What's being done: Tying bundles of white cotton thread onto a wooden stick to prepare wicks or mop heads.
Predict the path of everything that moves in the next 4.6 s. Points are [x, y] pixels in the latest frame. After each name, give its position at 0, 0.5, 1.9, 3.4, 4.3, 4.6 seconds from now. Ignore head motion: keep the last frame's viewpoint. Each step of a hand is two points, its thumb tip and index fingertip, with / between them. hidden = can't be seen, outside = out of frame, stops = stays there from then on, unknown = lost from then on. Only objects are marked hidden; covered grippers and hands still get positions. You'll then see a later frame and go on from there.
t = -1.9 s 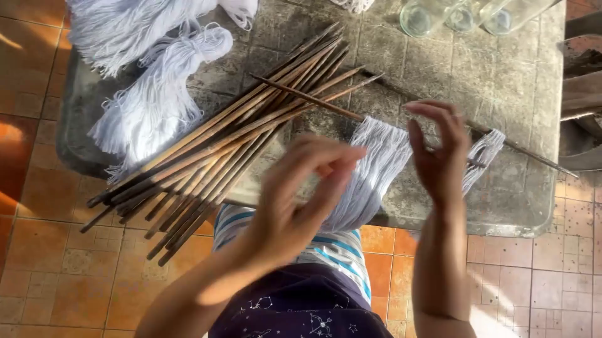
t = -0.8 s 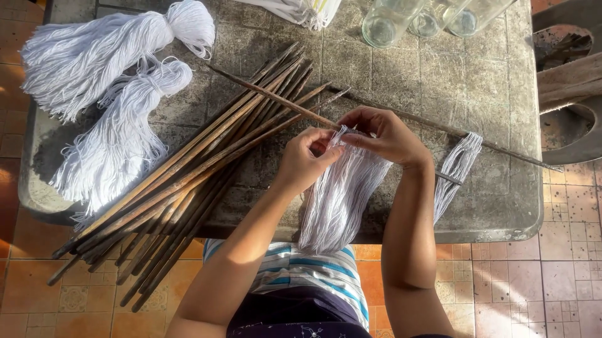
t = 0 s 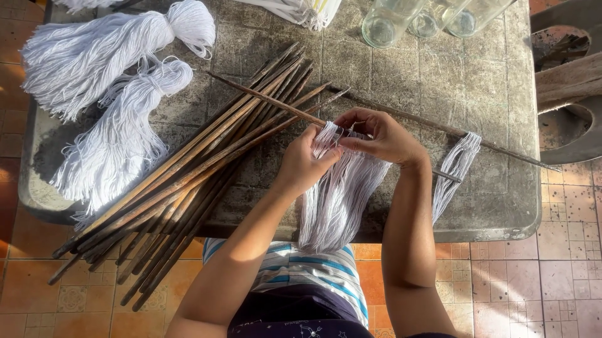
right hand: [334, 146]/[333, 130] [335, 139]/[334, 128] [327, 140]/[326, 118] [329, 139]/[329, 118] stops

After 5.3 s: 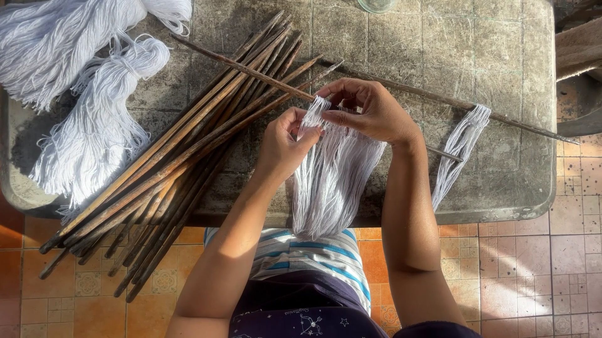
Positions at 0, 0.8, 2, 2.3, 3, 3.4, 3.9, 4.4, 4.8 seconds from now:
long brown wooden stick: [318, 100] [313, 103] [317, 107] [321, 109] [313, 123] [318, 119] [328, 119] [326, 117] [330, 125]
wooden stick with pale tip: [206, 143] [206, 143] [206, 143] [206, 143] [189, 155] [186, 166] [53, 178] [57, 163] [109, 167]
wide bundle of white thread loops: [333, 171] [338, 175] [342, 177] [340, 180] [330, 193] [332, 187] [337, 187] [337, 186] [335, 194]
thin bundle of white thread loops: hidden [302, 162] [300, 163] [292, 164] [280, 179] [284, 172] [292, 171] [291, 170] [286, 180]
left hand: [319, 131]/[312, 128] [310, 127]/[310, 130] [306, 127]/[305, 130] [301, 148]/[308, 148] [246, 150]/[243, 137] [238, 138]/[248, 131] [166, 155]/[164, 146] [166, 150]/[164, 143] [214, 147]/[216, 141]
right hand: [318, 119]/[318, 100] [319, 123]/[316, 100] [318, 126]/[317, 105] [316, 124]/[313, 109] [316, 130]/[283, 101] [318, 129]/[298, 99] [322, 126]/[317, 108] [323, 130]/[316, 111] [315, 131]/[307, 113]

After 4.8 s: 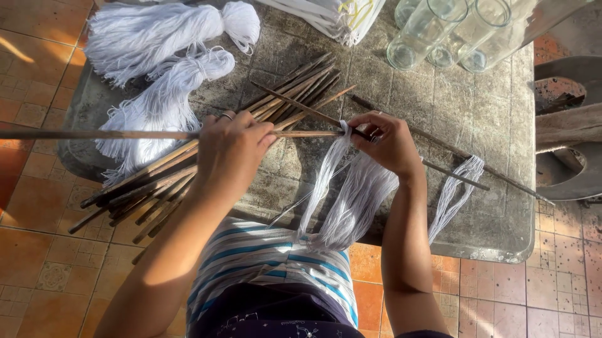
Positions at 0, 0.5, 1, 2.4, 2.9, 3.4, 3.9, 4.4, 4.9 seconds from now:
long brown wooden stick: [369, 137] [355, 149] [358, 171] [359, 158] [359, 158] [366, 158] [329, 177] [285, 157] [366, 178]
wooden stick with pale tip: [183, 135] [268, 139] [185, 93] [461, 155] [450, 148] stops
wide bundle of white thread loops: [359, 197] [344, 211] [357, 216] [389, 211] [389, 211] [392, 204] [374, 211] [355, 193] [390, 224]
thin bundle of white thread loops: [325, 175] [307, 167] [296, 15] [430, 201] [432, 198] [447, 184] [447, 184] [442, 197] [442, 197]
left hand: [269, 138]/[271, 134] [303, 127]/[309, 121] [286, 32]/[289, 5] [436, 146]/[434, 140] [421, 134]/[422, 134] [346, 152]/[345, 151] [320, 182]/[318, 173] [272, 173]/[270, 165] [350, 180]/[342, 182]
right hand: [351, 143]/[349, 127] [352, 153]/[341, 140] [325, 163]/[326, 132] [430, 336]/[412, 329] [392, 311]/[396, 315] [408, 200]/[404, 185] [436, 186]/[434, 182] [421, 227]/[417, 214] [350, 249]/[337, 219]

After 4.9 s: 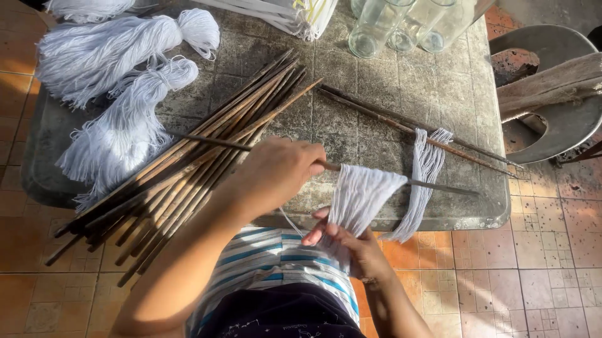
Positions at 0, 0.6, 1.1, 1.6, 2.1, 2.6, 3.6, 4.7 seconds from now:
long brown wooden stick: [325, 164] [321, 139] [320, 119] [332, 111] [328, 112] [329, 110] [327, 117] [329, 107]
wide bundle of white thread loops: [357, 207] [337, 190] [341, 177] [349, 168] [351, 171] [354, 168] [349, 170] [352, 163]
left hand: [323, 172]/[315, 175] [313, 141]/[316, 139] [332, 150]/[328, 144] [331, 154]/[328, 153] [324, 151]/[321, 153] [322, 173]/[328, 173] [318, 133]/[321, 136] [313, 145]/[309, 143]
right hand: [330, 239]/[316, 212] [327, 167]/[334, 146] [331, 145]/[330, 138] [337, 143]/[333, 130] [335, 145]/[332, 131] [334, 142]/[327, 128] [318, 138]/[314, 124] [321, 135]/[318, 116]

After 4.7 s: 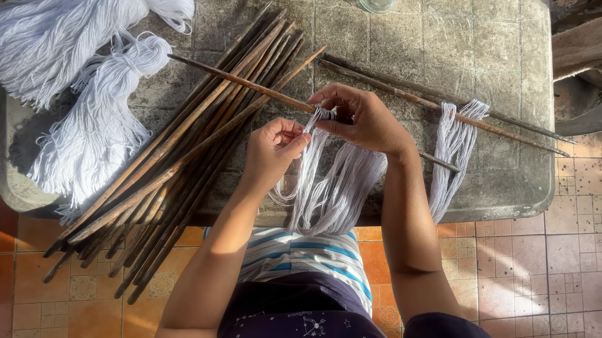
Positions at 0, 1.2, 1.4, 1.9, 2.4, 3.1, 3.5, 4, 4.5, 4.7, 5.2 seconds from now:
long brown wooden stick: [315, 111] [314, 111] [314, 111] [315, 109] [313, 110] [320, 109] [318, 108] [314, 113] [325, 112] [326, 115] [331, 112]
thin bundle of white thread loops: [306, 169] [305, 166] [305, 167] [304, 166] [304, 167] [304, 166] [305, 165] [304, 170] [301, 172] [297, 198] [298, 179]
left hand: [310, 138]/[305, 134] [311, 136]/[305, 131] [310, 133]/[305, 129] [311, 135]/[305, 132] [319, 135]/[315, 139] [317, 136]/[302, 151] [322, 136]/[305, 150] [331, 135]/[316, 141] [306, 210]/[311, 231] [298, 270]/[279, 269] [230, 132]/[229, 125]
right hand: [318, 126]/[314, 102] [322, 128]/[320, 101] [322, 128]/[319, 101] [323, 126]/[321, 97] [323, 129]/[321, 100] [329, 130]/[324, 97] [327, 128]/[323, 97] [322, 132]/[318, 101] [316, 132]/[311, 116] [317, 137]/[306, 120] [317, 136]/[316, 115]

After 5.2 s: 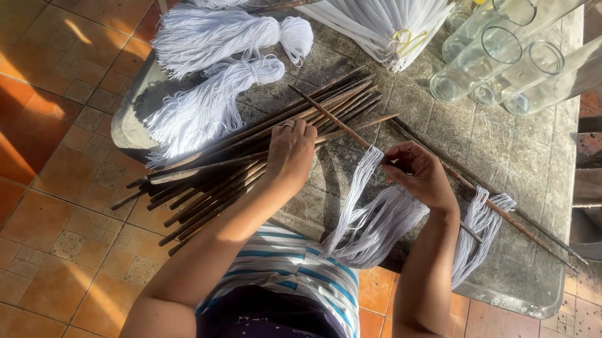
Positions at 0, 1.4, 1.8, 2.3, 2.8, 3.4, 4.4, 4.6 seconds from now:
long brown wooden stick: [386, 160] [380, 159] [389, 176] [408, 224] [372, 172] [363, 169] [363, 169] [347, 164]
pointed tan wooden stick: [275, 152] [222, 132] [343, 178] [258, 90] [442, 234] [489, 199] [476, 185] [476, 185]
wide bundle of white thread loops: [386, 223] [387, 226] [383, 237] [415, 266] [408, 252] [401, 234] [401, 234] [397, 231]
thin bundle of white thread loops: [352, 199] [369, 202] [373, 209] [337, 98] outside [486, 255] [488, 242] [488, 242]
left hand: [308, 144]/[309, 139] [305, 155]/[302, 146] [376, 174]/[377, 173] [328, 56]/[334, 40] [540, 271]/[599, 251] [508, 213]/[518, 212] [424, 201]/[418, 196] [365, 181]/[368, 176]
right hand: [381, 170]/[386, 154] [388, 171]/[388, 156] [398, 179]/[393, 160] [404, 223]/[400, 206] [401, 182]/[392, 161] [485, 275]/[467, 269] [421, 268]/[418, 263] [413, 234]/[419, 229]

